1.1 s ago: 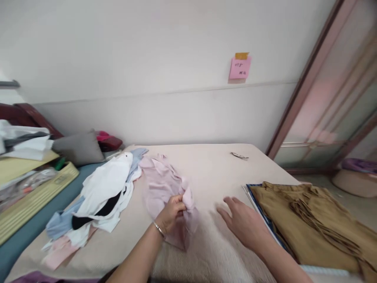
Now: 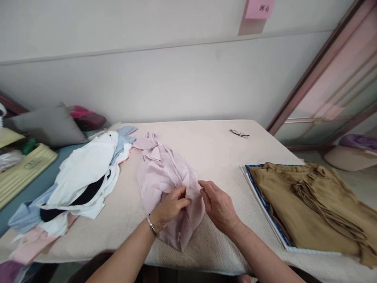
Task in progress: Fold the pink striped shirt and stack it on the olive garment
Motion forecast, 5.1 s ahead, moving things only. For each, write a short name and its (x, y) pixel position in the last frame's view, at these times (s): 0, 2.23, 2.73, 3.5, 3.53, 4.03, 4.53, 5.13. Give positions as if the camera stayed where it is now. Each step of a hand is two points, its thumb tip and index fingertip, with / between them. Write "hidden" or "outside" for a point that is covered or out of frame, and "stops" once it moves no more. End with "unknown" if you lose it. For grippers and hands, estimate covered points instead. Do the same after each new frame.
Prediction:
pink striped shirt: (168, 182) (183, 191) (180, 191) (171, 191) (171, 191) (168, 190) (169, 190) (172, 190)
left hand: (192, 202)/(193, 199) (159, 185)/(153, 181) (157, 184)/(156, 181) (135, 179)/(138, 180) (135, 179)/(138, 181) (131, 180)/(134, 179) (134, 177)/(134, 178) (134, 181)/(135, 181)
right hand: (204, 191)/(197, 183) (234, 190)/(237, 195) (224, 185)/(225, 180) (214, 207)/(217, 204) (214, 205)/(217, 204) (215, 214)/(215, 209) (213, 207)/(212, 206) (217, 191)/(227, 196)

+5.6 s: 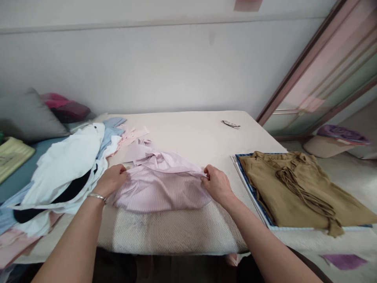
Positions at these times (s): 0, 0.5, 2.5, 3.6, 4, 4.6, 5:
pink striped shirt: (163, 182) (163, 183) (168, 182) (168, 182) (169, 182) (165, 189) (154, 263)
left hand: (125, 173)/(125, 174) (130, 173)/(126, 176) (142, 173)/(140, 174) (137, 169)/(133, 174) (139, 176)/(138, 181) (118, 190)/(122, 192) outside/(133, 271)
right hand: (206, 177)/(205, 175) (203, 181)/(205, 182) (208, 176)/(206, 178) (209, 171)/(209, 177) (211, 178)/(210, 181) (213, 187)/(214, 195) (214, 265)/(196, 263)

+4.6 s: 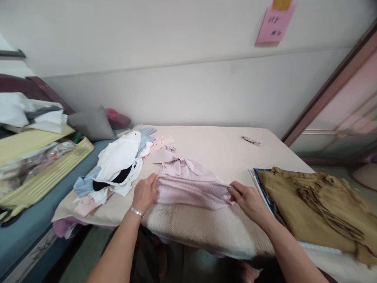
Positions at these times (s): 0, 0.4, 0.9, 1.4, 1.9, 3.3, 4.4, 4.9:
pink striped shirt: (190, 184) (187, 221) (181, 247) (181, 245) (183, 257) outside hidden hidden
left hand: (156, 179)/(157, 182) (170, 256)/(173, 224) (184, 259)/(182, 247) outside (166, 260)/(166, 270) (91, 272)/(103, 252) unknown
right hand: (230, 188)/(230, 196) (228, 231)/(214, 229) outside outside outside outside/(246, 274) unknown

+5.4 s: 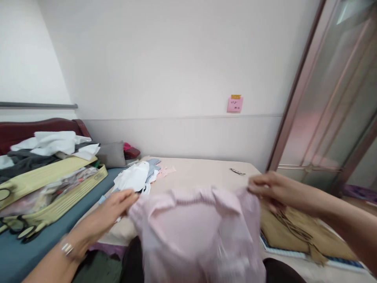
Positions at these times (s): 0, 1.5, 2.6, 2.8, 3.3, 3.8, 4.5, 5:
pink striped shirt: (197, 240) (196, 185) (197, 196) (197, 198) (196, 198) (195, 198) (198, 199) (199, 195)
left hand: (137, 195)/(129, 206) (187, 211)/(190, 208) (173, 195)/(169, 197) (169, 195)/(165, 191) (164, 198)/(164, 195) unknown
right hand: (245, 190)/(263, 197) (218, 199)/(219, 200) (220, 216)/(221, 215) (221, 220)/(222, 219) (224, 220)/(223, 220) (225, 221)/(224, 221) (220, 210)/(221, 211) (221, 186)/(224, 190)

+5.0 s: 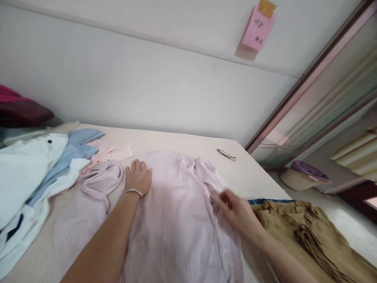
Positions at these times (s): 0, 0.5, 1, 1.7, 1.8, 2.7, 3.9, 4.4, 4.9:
pink striped shirt: (171, 216) (169, 218) (169, 214) (171, 213) (172, 213) (170, 215) (165, 212) (161, 215) (168, 233)
left hand: (149, 171)/(144, 164) (149, 171)/(143, 163) (149, 171)/(144, 164) (149, 170)/(143, 163) (149, 170)/(142, 163) (153, 171)/(148, 163) (210, 172)/(204, 170) (203, 169)/(201, 166) (182, 168)/(181, 164)
right hand: (216, 197)/(219, 203) (247, 174)/(246, 173) (186, 164)/(182, 162) (197, 167)/(199, 168) (199, 166)/(201, 167) unknown

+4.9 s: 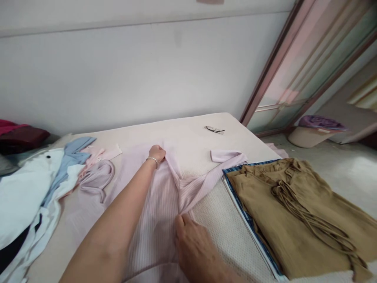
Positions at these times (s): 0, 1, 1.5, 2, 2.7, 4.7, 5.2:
pink striped shirt: (152, 208) (155, 208) (138, 216) (136, 218) (136, 215) (140, 216) (138, 227)
left hand: (165, 153)/(164, 150) (164, 122)/(161, 119) (94, 146)/(92, 144) (82, 153)/(78, 147) (195, 247)/(192, 231) (160, 142)/(159, 142) (163, 183)/(165, 182)
right hand: (187, 241)/(176, 232) (181, 242)/(175, 229) (190, 247)/(180, 235) (190, 241)/(183, 231) (194, 218)/(198, 219) (190, 247)/(179, 245) (185, 244)/(184, 249)

